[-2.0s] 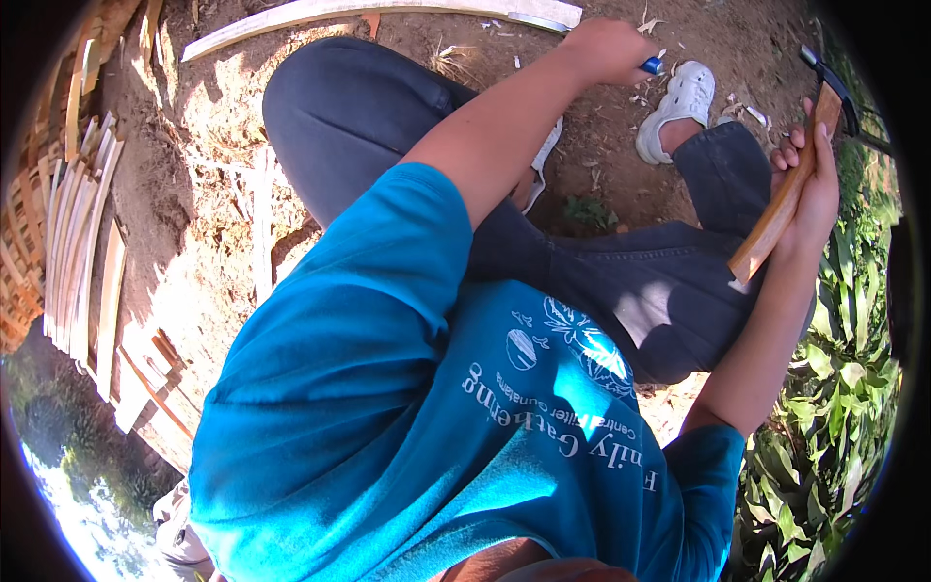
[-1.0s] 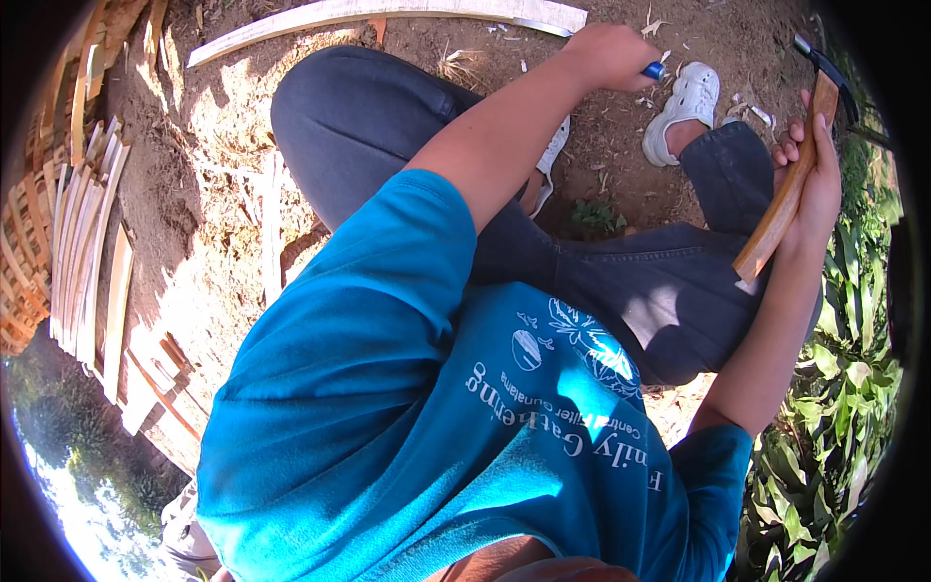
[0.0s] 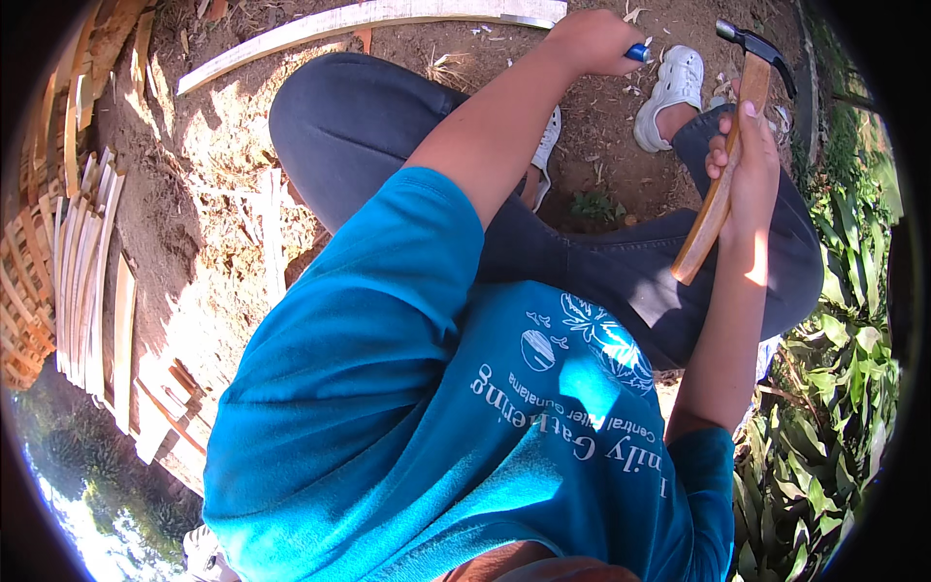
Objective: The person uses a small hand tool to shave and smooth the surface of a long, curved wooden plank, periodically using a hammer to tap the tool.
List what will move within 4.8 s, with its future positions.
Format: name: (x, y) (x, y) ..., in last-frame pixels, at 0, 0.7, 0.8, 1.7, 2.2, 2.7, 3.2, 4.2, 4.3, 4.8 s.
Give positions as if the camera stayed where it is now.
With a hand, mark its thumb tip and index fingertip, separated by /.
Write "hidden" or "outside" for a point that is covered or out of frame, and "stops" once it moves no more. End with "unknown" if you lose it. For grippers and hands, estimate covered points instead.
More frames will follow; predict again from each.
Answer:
claw hammer with wooden handle: (733, 153) (708, 136) (708, 139) (706, 137) (705, 135) (705, 136) (703, 116) (694, 92) (690, 101) (693, 101)
blue-handled chisel: (582, 35) hidden hidden hidden hidden hidden hidden (576, 12) stops
left hand: (633, 63)/(626, 54) outside outside outside outside outside outside/(578, 1) (634, 30)/(623, 21) stops
right hand: (746, 103)/(728, 86) (714, 72)/(700, 59) (714, 78)/(699, 67) (713, 72)/(698, 75) (711, 71)/(695, 72) (711, 72)/(694, 68) (699, 73)/(686, 86) (688, 65)/(683, 81) (682, 68)/(678, 86) (683, 73)/(678, 81)

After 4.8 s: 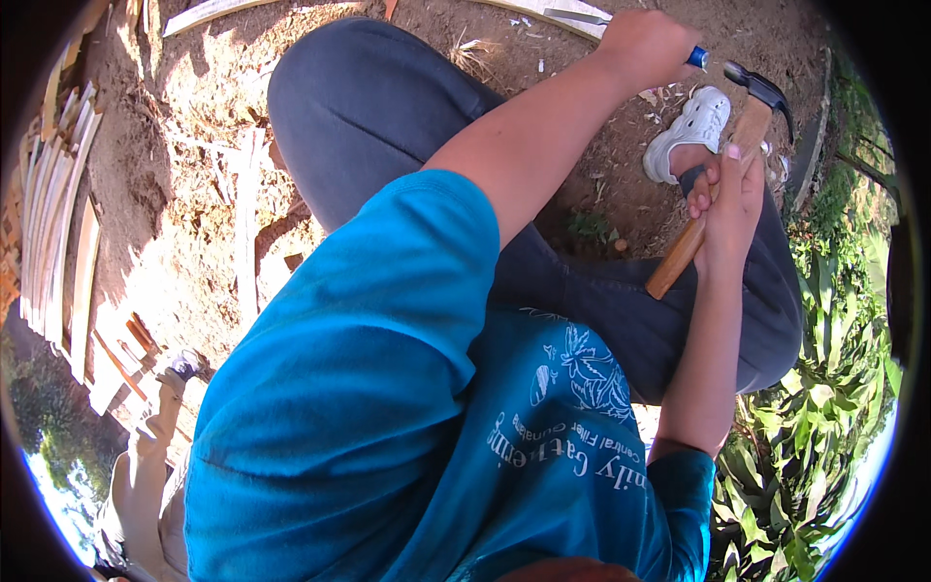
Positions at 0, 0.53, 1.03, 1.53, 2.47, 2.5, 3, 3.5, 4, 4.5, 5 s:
claw hammer with wooden handle: (730, 172) (719, 178) (709, 178) (734, 187) (712, 183) (715, 182) (712, 182) (703, 184) (704, 177) (710, 179) (713, 178)
left hand: (688, 72)/(679, 56) (679, 56)/(678, 52) (677, 61)/(675, 60) (675, 59)/(674, 61) (665, 62)/(662, 63) (662, 60)/(658, 61) (666, 68)/(664, 69) (665, 70)/(661, 74) (666, 68)/(664, 69) (661, 71)/(660, 71) (658, 68)/(656, 70)

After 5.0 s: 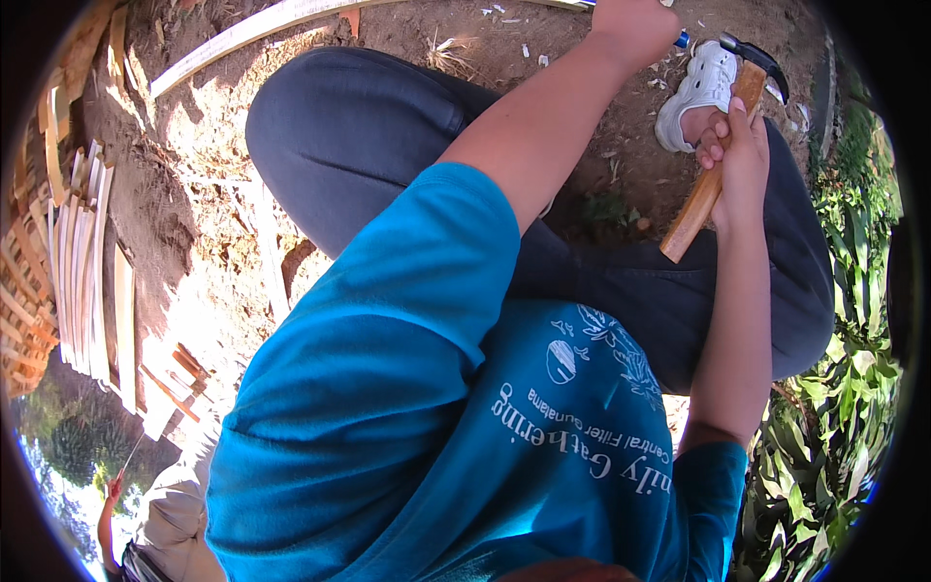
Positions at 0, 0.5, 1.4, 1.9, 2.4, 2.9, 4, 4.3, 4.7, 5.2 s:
claw hammer with wooden handle: (724, 145) (721, 144) (720, 142) (720, 142) (726, 146) (727, 149) (707, 163) (693, 164) (705, 158) (695, 156)
blue-handled chisel: (617, 13) (612, 12) hidden hidden (639, 19) (641, 21) (603, 15) stops
left hand: (648, 30)/(647, 33) (650, 23)/(647, 27) (659, 10)/(649, 0) outside (663, 34)/(659, 23) (655, 24)/(651, 15) (646, 40)/(641, 32) stops
right hand: (731, 98)/(725, 96) (726, 94)/(719, 99) (722, 84)/(716, 92) (727, 80)/(719, 87) (730, 88)/(722, 92) (733, 88)/(723, 93) (714, 116)/(708, 123) (701, 115)/(695, 124) (702, 111)/(698, 119) (701, 108)/(696, 116)

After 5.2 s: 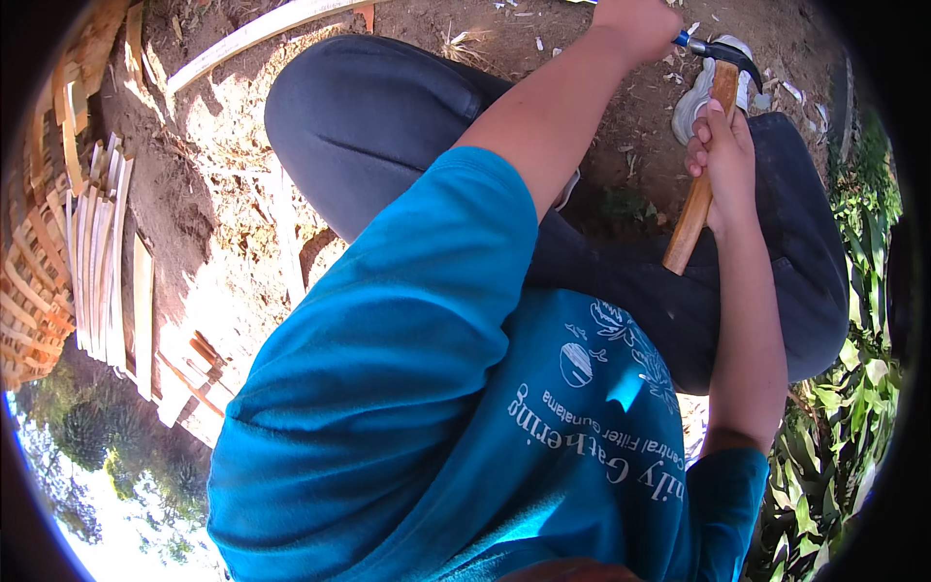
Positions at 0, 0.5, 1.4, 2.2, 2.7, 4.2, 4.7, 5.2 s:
claw hammer with wooden handle: (710, 150) (707, 151) (702, 153) (708, 144) (712, 134) (751, 126) (741, 131) (741, 130)
blue-handled chisel: (617, 12) (615, 14) (608, 18) (609, 14) (604, 7) outside outside outside
left hand: (656, 30)/(654, 31) (659, 44)/(653, 37) (646, 37)/(644, 38) (647, 34)/(644, 36) (645, 27)/(641, 31) outside outside outside
right hand: (715, 101)/(711, 109) (712, 101)/(709, 112) (699, 103)/(695, 112) (718, 95)/(702, 88) (719, 85)/(705, 76) (766, 69)/(748, 51) (757, 69)/(734, 48) (753, 68)/(730, 46)

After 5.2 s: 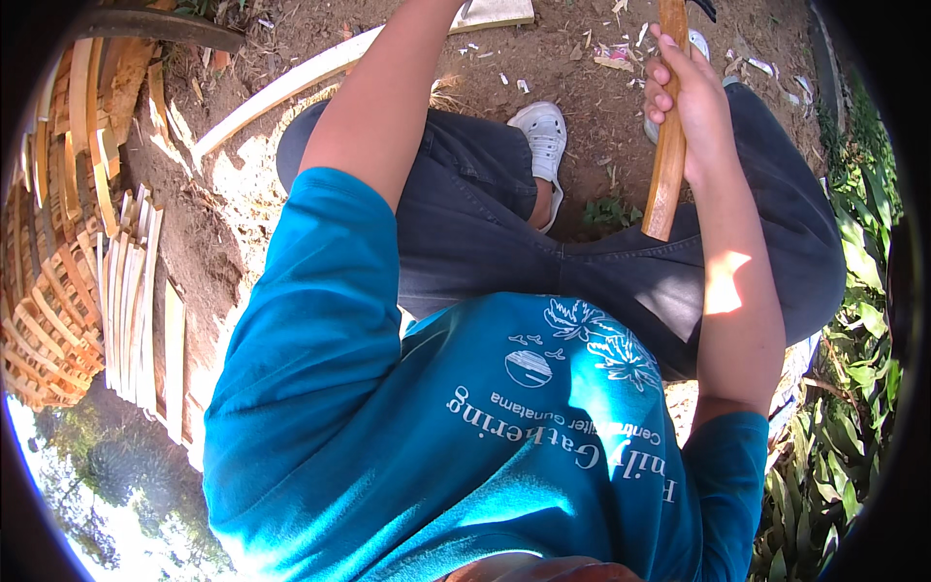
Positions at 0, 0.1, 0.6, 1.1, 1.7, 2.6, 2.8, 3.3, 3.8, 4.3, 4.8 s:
claw hammer with wooden handle: (673, 102) (675, 100) (677, 87) (686, 84) (683, 81) (676, 73) (664, 83) (664, 83) (658, 81) (652, 82) (680, 55)
blue-handled chisel: (467, 7) (468, 8) outside (547, 0) (548, 2) (548, 5) (544, 5) (543, 6) (538, 5) (534, 6) (589, 11)
left hand: outside outside outside (615, 7)/(602, 0) (615, 9)/(604, 2) (609, 13)/(601, 7) (605, 7)/(600, 4) (602, 15)/(599, 12) (584, 5)/(585, 8) (579, 6)/(578, 7) (640, 27)/outside
right hand: (662, 38)/(645, 28) (665, 36)/(648, 25) (669, 34)/(655, 36) (680, 35)/(673, 39) (675, 36)/(669, 37) (656, 28)/(656, 31) (641, 37)/(641, 43) (643, 39)/(643, 48) (641, 32)/(643, 41) (635, 33)/(637, 43) outside/(657, 4)

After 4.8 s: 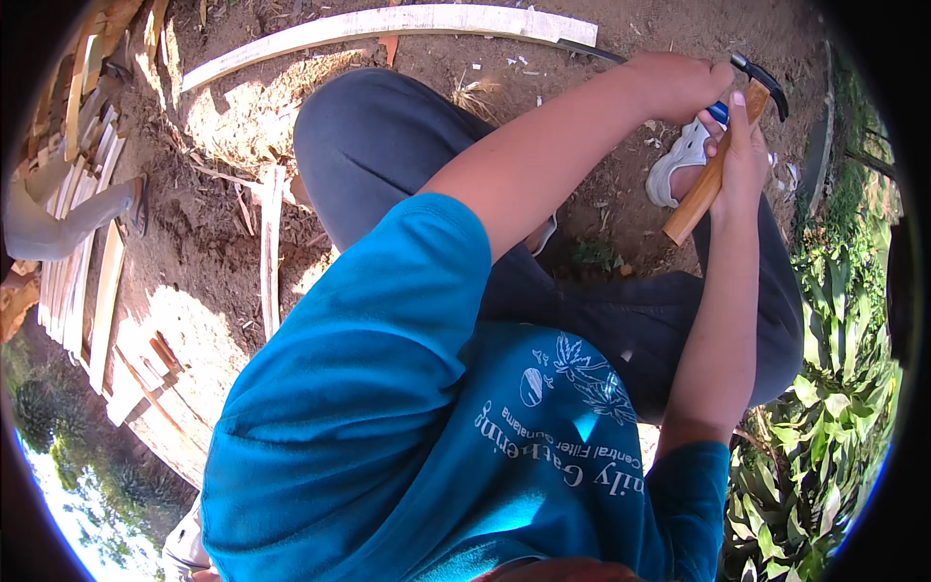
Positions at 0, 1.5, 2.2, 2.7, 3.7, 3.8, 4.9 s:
claw hammer with wooden handle: (727, 153) (779, 232) (600, 154) (655, 171) (664, 173) (666, 175) (714, 268)
blue-handled chisel: (655, 74) (674, 178) (545, 200) (589, 233) (585, 233) (584, 234) (614, 314)
long curved wooden plank: (387, 19) (387, 19) (430, 24) (504, 60) outside outside (539, 9)
left hand: (694, 108)/(709, 78) (691, 224)/(694, 169) (606, 249)/(595, 182) (617, 294)/(627, 219) (618, 291)/(623, 224) (617, 293)/(623, 225) (615, 355)/(636, 301)
right hand: (732, 92)/(725, 100) (776, 179)/(775, 135) (544, 59)/(548, 26) (516, 90)/(530, 83) (576, 79)/(573, 72) (577, 80)/(574, 74) (573, 60)/(591, 44)

